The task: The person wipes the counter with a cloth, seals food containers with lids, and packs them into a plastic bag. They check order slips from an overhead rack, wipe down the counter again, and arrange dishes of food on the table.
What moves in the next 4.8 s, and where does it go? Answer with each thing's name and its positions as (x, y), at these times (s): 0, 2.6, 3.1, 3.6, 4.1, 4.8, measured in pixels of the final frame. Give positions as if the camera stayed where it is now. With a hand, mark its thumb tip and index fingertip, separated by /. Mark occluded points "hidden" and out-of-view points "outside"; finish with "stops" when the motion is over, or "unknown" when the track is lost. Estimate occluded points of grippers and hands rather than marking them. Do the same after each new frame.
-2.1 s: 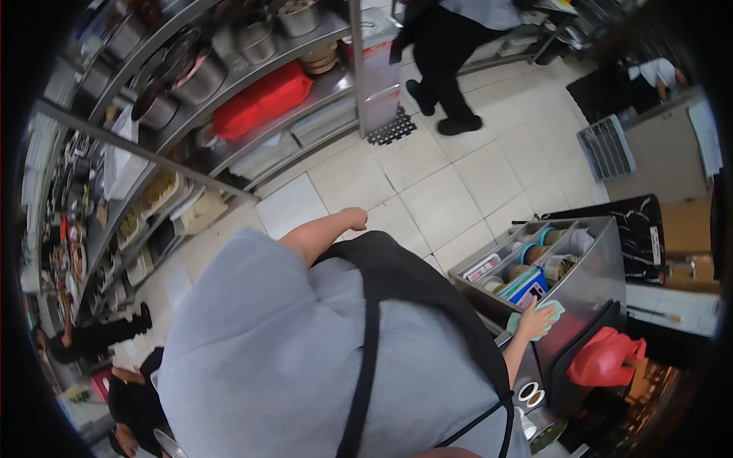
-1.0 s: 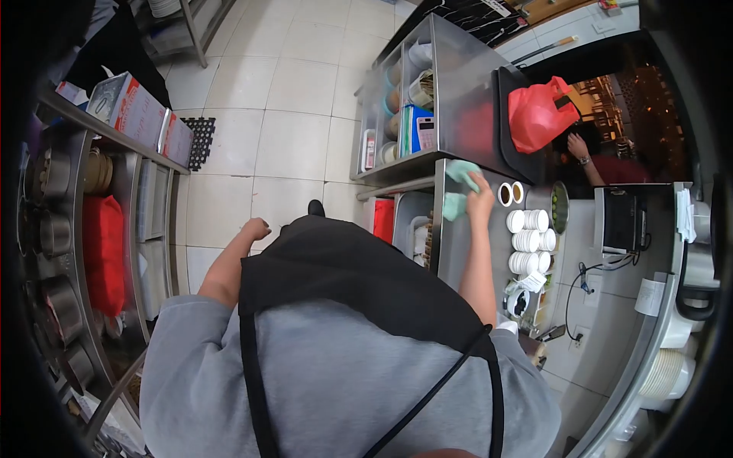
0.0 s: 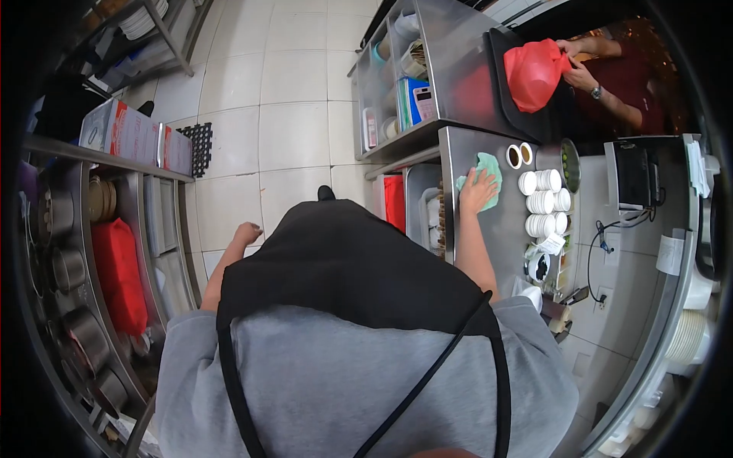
green cleaning cloth: (482, 181) (515, 226) stops
right hand: (472, 170)/(487, 169) (515, 226)/(520, 221) (525, 188)/(521, 188) (508, 155)/(495, 167) (508, 154)/(497, 165) (500, 146)/(486, 152)

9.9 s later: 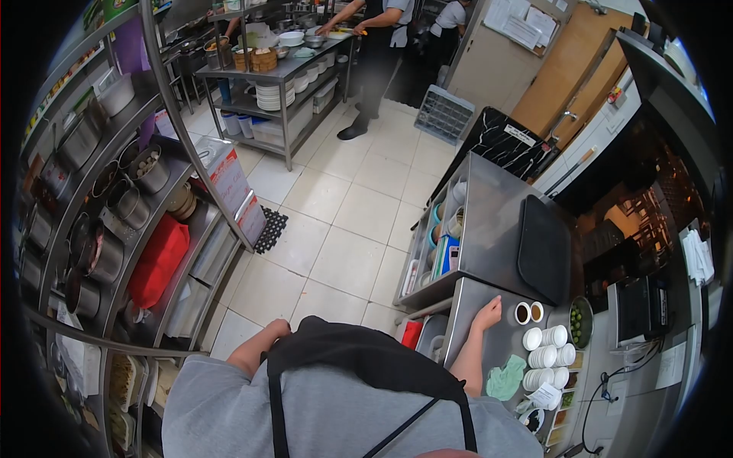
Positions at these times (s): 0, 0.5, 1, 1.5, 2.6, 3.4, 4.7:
left hand: (292, 336)/(289, 332) (291, 337)/(288, 332) (291, 336)/(287, 331) (292, 337)/(288, 333) (293, 338)/(288, 334) (293, 338)/(290, 333) (379, 410)/(411, 401)

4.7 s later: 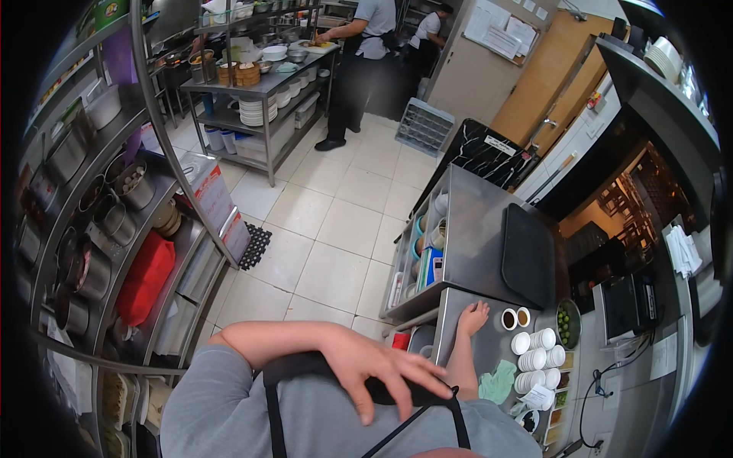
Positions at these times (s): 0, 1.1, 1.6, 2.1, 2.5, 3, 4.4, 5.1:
green cleaning cloth: (496, 384) (496, 384) (496, 384) (496, 384) (496, 384) (496, 384) (537, 395) outside
left hand: (374, 418)/(404, 409) (381, 426)/(401, 414) (390, 423)/(399, 410) (370, 420)/(391, 411) (378, 428)/(403, 414) (382, 426)/(397, 416) (389, 338)/(384, 355) (337, 334)/(334, 331)

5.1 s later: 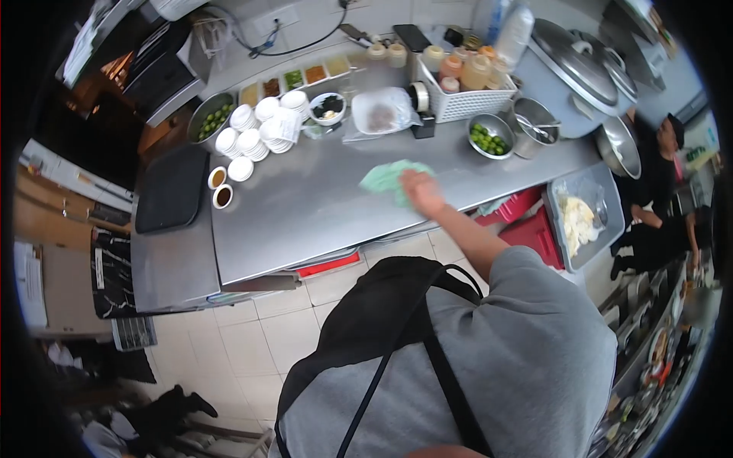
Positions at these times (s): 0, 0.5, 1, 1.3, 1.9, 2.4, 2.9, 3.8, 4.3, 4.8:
green cleaning cloth: (395, 181) (442, 194) (388, 225) (447, 195) (560, 155) (544, 172) (489, 140) (537, 175) (559, 159) (449, 190)
small steel bowl of limes: (489, 137) (489, 137) (489, 137) (489, 137) (489, 137) (482, 144) (418, 204) (479, 144) (484, 133) (484, 133)
left hand: (327, 346)/(327, 346) (326, 328)/(327, 328) (329, 331)/(329, 332) (339, 320)/(340, 322) (482, 181)/(477, 184) (473, 158)/(461, 148) (410, 234)/(398, 219) (472, 156)/(461, 148) (464, 174)/(462, 175) (426, 218)/(427, 214)
right hand: (406, 188)/(403, 182) (446, 194)/(449, 186) (366, 228)/(367, 200) (436, 211)/(431, 195) (559, 148)/(569, 143) (530, 169)/(542, 157) (468, 142)/(481, 123) (545, 189)/(543, 167) (554, 162)/(560, 153) (462, 207)/(450, 196)

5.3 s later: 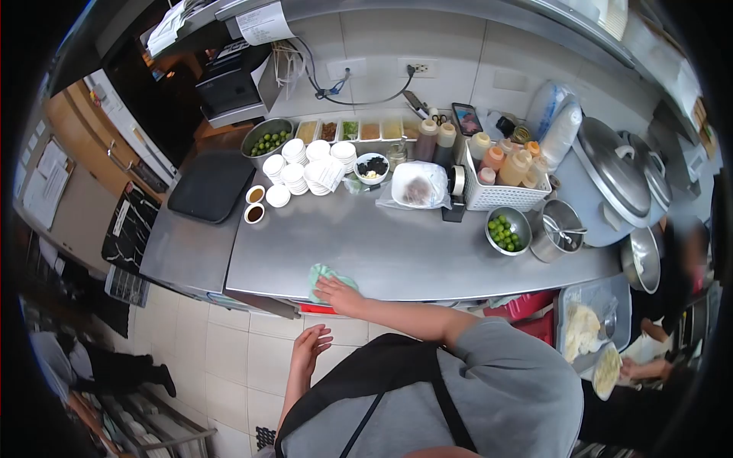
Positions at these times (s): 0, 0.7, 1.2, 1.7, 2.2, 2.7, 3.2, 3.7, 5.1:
green cleaning cloth: (331, 284) (321, 239) stops
white square bowl of noodles: (606, 371) (606, 371) (606, 371) (419, 248) (406, 240) (379, 241) (376, 244) (376, 244) (380, 249)
metal spoon: (566, 231) (566, 231) (566, 231) (566, 231) (558, 226) (511, 218) (384, 231) (383, 230) (402, 235)
left hand: (318, 330)/(325, 326) (321, 291)/(328, 290) (389, 267)/(393, 268) (385, 262)/(387, 261) (367, 256)/(369, 246) (349, 236)/(351, 232) (348, 235)/(351, 231) (348, 234)/(352, 231) (352, 256)/(354, 246)
right hand: (332, 296)/(317, 289) (378, 151)/(380, 136) (517, 256)/(516, 262) (471, 258)/(468, 254) (571, 224)/(570, 224) (518, 224)/(516, 214) (409, 246)/(400, 239) (412, 243)/(402, 235) (420, 261)/(410, 246)

